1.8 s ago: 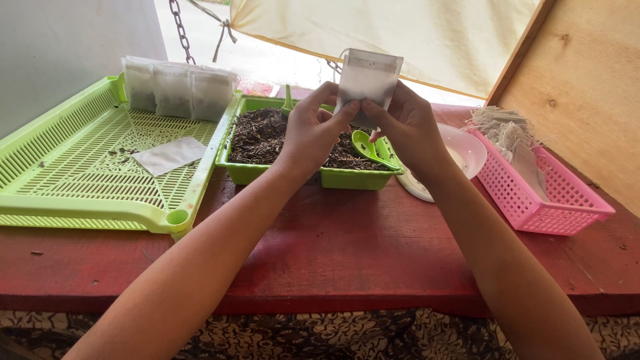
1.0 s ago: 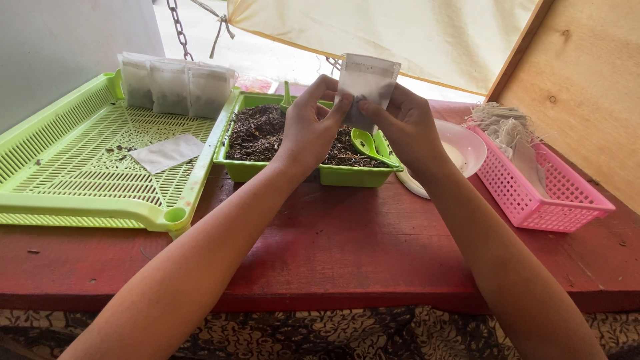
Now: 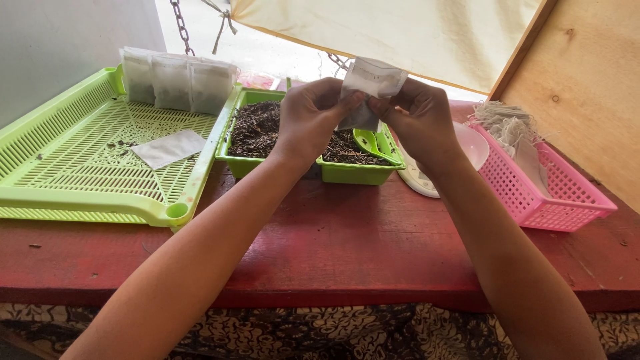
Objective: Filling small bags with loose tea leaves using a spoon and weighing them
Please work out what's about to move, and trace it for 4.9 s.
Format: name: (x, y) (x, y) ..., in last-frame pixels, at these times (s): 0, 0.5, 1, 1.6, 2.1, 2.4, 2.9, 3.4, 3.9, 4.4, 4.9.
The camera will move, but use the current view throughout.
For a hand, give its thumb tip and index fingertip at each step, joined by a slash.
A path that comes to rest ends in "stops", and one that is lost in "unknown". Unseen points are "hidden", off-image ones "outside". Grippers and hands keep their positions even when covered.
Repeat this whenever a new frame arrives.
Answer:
filled white tea bag: (368, 92) (362, 96) (351, 90) (364, 80) (367, 87) (363, 84) (362, 77) (376, 63) (364, 74) (365, 86) (363, 93)
left hand: (362, 96)/(361, 93) (362, 102)/(359, 94) (351, 94)/(349, 86) (356, 93)/(354, 92) (350, 89)/(349, 91) (345, 85)/(344, 86) (342, 83)/(339, 88) (354, 95)/(348, 91) (363, 94)/(356, 88) (359, 100)/(354, 95) (351, 96)/(350, 95)
right hand: (358, 96)/(366, 85) (353, 102)/(362, 94) (357, 107)/(359, 108) (373, 90)/(369, 93) (371, 97)/(366, 93) (360, 108)/(357, 101) (357, 113)/(351, 103) (376, 95)/(376, 98) (364, 102)/(363, 101) (362, 102)/(363, 95) (359, 107)/(361, 99)

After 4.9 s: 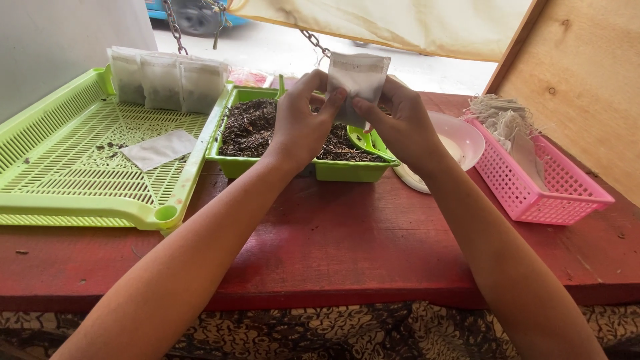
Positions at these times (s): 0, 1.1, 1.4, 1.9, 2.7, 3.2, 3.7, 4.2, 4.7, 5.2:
filled white tea bag: (355, 88) (350, 89) (353, 91) (353, 98) (428, 115) (452, 120) (443, 137) (442, 131) stops
left hand: (342, 92)/(342, 91) (353, 96)/(349, 90) (353, 98)/(347, 95) (351, 99)/(345, 94) (415, 122)/(402, 115) (434, 110)/(434, 101) (432, 126)/(426, 121) (436, 119)/(421, 109) (420, 106)/(411, 108) (416, 113)/(415, 112)
right hand: (351, 103)/(353, 95) (352, 104)/(352, 96) (350, 98)/(353, 96) (350, 101)/(352, 99) (437, 117)/(459, 91) (472, 116)/(469, 120) (459, 129)/(449, 155) (457, 127)/(452, 147) (488, 123)/(483, 123) (487, 127)/(484, 126)

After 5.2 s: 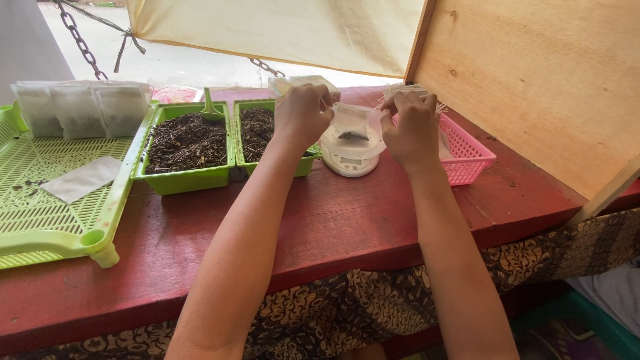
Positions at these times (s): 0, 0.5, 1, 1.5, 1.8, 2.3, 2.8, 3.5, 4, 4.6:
left hand: (331, 110)/(330, 109) (322, 109)/(324, 107) (318, 102)/(318, 104) (297, 102)/(307, 99) (298, 102)/(305, 102) (316, 99)/(319, 105) (316, 96)/(318, 106) (324, 96)/(320, 101) (322, 102)/(320, 101) (350, 93)/(307, 90)
right hand: (387, 114)/(386, 113) (386, 115)/(383, 115) (383, 116)/(383, 117) (385, 116)/(383, 116) (386, 115)/(384, 117) (388, 115)/(384, 111) (402, 119)/(385, 107) (405, 127)/(393, 116) (404, 115)/(393, 109) (406, 117)/(391, 110)

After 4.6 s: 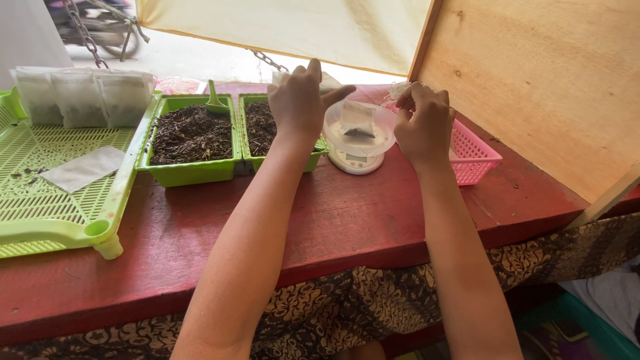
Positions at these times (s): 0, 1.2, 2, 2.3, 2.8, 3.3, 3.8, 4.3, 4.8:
left hand: (358, 90)/(314, 86) (327, 97)/(320, 89) (330, 97)/(323, 97) stops

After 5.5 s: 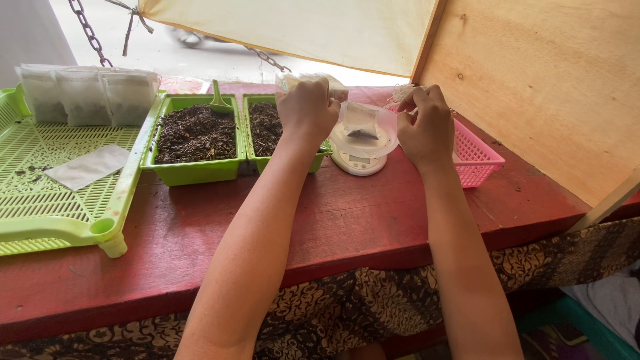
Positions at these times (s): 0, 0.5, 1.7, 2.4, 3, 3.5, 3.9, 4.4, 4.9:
filled white tea bag: (361, 122) (361, 122) (361, 122) (361, 122) (361, 122) (365, 123) (365, 121) (370, 99) (376, 82)
left hand: (335, 102)/(326, 100) (336, 102)/(327, 102) (335, 103)/(328, 103) (343, 108)/(334, 110) (365, 93)/(355, 119) (369, 93)/(355, 127) (368, 84)/(353, 129) (363, 104)/(349, 89) (365, 88)/(361, 76)
right hand: (408, 118)/(400, 113) (408, 118)/(400, 113) (408, 114)/(404, 104) (408, 116)/(402, 110) (386, 109)/(379, 121) (372, 114)/(378, 136) (377, 109)/(381, 136) (385, 108)/(383, 99) (398, 91)/(406, 86)

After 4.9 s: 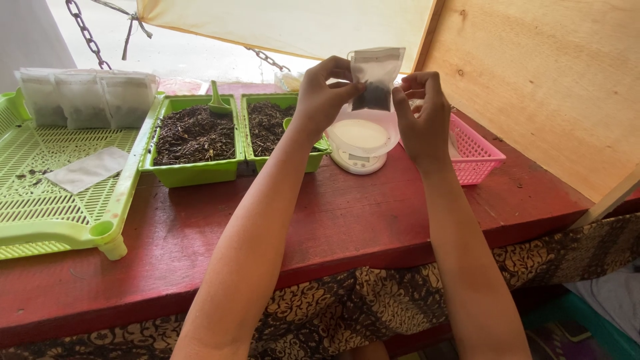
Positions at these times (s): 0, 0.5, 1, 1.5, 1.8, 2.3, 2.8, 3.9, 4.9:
filled white tea bag: (374, 80) (382, 77) (331, 89) (161, 58) (63, 72) (6, 86) (18, 102) (27, 108) (19, 103)
left hand: (363, 86)/(359, 74) (380, 97)/(373, 82) (324, 109)/(319, 97) (149, 70)/(141, 69) (48, 80)/(40, 76) (0, 99)/outside (2, 109)/outside (20, 128)/(17, 122) outside
right hand: (397, 89)/(404, 84) (386, 90)/(392, 97) (331, 106)/(340, 111) (167, 67)/(187, 81) (70, 76)/(80, 76) (24, 95)/(34, 96) (51, 114)/(45, 106) (48, 123)/(53, 131) (48, 93)/(34, 98)

